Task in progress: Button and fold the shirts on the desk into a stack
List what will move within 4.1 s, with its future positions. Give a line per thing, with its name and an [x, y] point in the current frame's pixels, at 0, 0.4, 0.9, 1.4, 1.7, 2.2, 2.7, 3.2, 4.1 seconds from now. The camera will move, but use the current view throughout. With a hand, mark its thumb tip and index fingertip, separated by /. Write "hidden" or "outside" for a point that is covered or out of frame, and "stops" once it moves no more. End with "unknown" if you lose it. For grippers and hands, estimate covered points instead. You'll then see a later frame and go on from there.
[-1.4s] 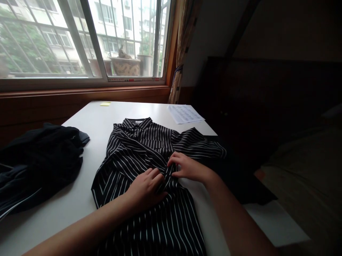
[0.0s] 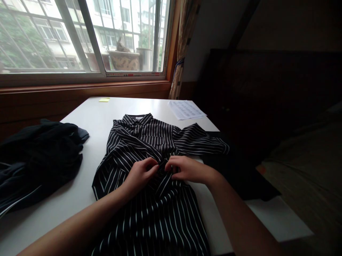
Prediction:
left hand: [159, 166]/[160, 168] [159, 169]/[162, 167] [160, 165]/[161, 168] [159, 167]/[160, 166] [157, 165]/[158, 164] [157, 166]/[153, 162] [156, 165]/[150, 160] [155, 163]/[150, 162] [158, 166]/[156, 164]
right hand: [173, 178]/[166, 173] [169, 171]/[165, 172] [164, 167]/[162, 170] [165, 164]/[165, 169] [166, 165]/[166, 169] [164, 165]/[161, 167] [162, 167]/[158, 170] stops

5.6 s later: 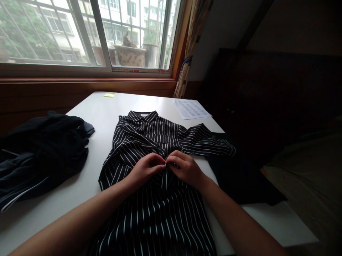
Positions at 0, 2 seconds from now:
left hand: [166, 167]/[165, 163] [69, 190]/[80, 178]
right hand: [169, 163]/[165, 164] [184, 198]/[178, 176]

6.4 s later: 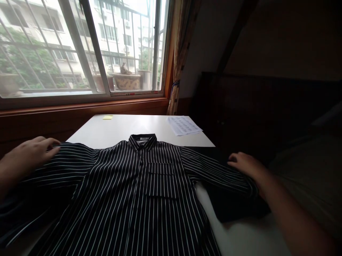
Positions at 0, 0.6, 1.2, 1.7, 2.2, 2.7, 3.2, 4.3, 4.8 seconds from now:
right hand: [227, 164]/[227, 162] [203, 156]/[208, 157] [178, 151]/[176, 146] [162, 145]/[163, 140] [157, 138]/[156, 138] [163, 137]/[163, 134] [150, 166]/[150, 155] [234, 174]/[239, 175] [232, 191]/[228, 181]

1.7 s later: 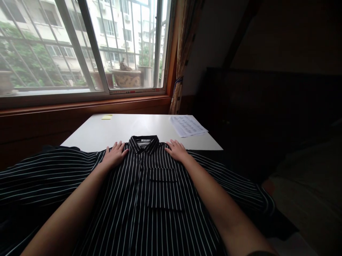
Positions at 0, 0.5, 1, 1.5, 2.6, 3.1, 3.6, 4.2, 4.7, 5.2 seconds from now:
left hand: [128, 149]/[125, 143] [129, 139]/[130, 139] [121, 138]/[123, 136] [133, 175]/[136, 162] [169, 202]/[176, 185] unknown
right hand: [165, 149]/[166, 143] [159, 140]/[158, 140] [167, 140]/[166, 137] [152, 174]/[152, 160] [247, 183]/[252, 184] [247, 204]/[242, 191] unknown

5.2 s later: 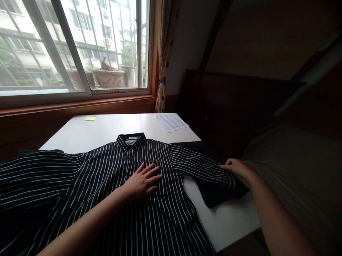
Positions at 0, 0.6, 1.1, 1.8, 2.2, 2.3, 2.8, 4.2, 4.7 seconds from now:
right hand: [220, 165]/[227, 168] [215, 130]/[219, 129] [153, 139]/[148, 132] [180, 177]/[176, 179] [171, 169]/[165, 166] [163, 164]/[160, 157] [159, 154]/[162, 146] unknown

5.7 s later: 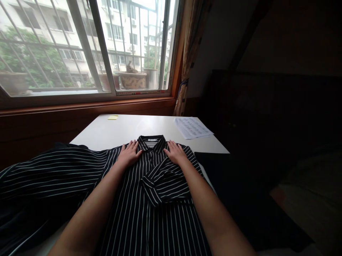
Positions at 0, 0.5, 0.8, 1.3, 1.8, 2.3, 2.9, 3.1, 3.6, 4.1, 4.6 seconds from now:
left hand: [141, 151]/[138, 142] [122, 148]/[119, 140] [39, 149]/[33, 145] [19, 166]/[17, 165] unknown
right hand: [164, 149]/[168, 142] [167, 148]/[169, 142] [170, 146]/[170, 143] [172, 146]/[171, 144] [172, 147]/[170, 145] [172, 147]/[170, 145] [164, 149]/[164, 150] [149, 171]/[151, 166] [156, 179]/[153, 172] [156, 184]/[153, 176] [190, 189]/[186, 184]

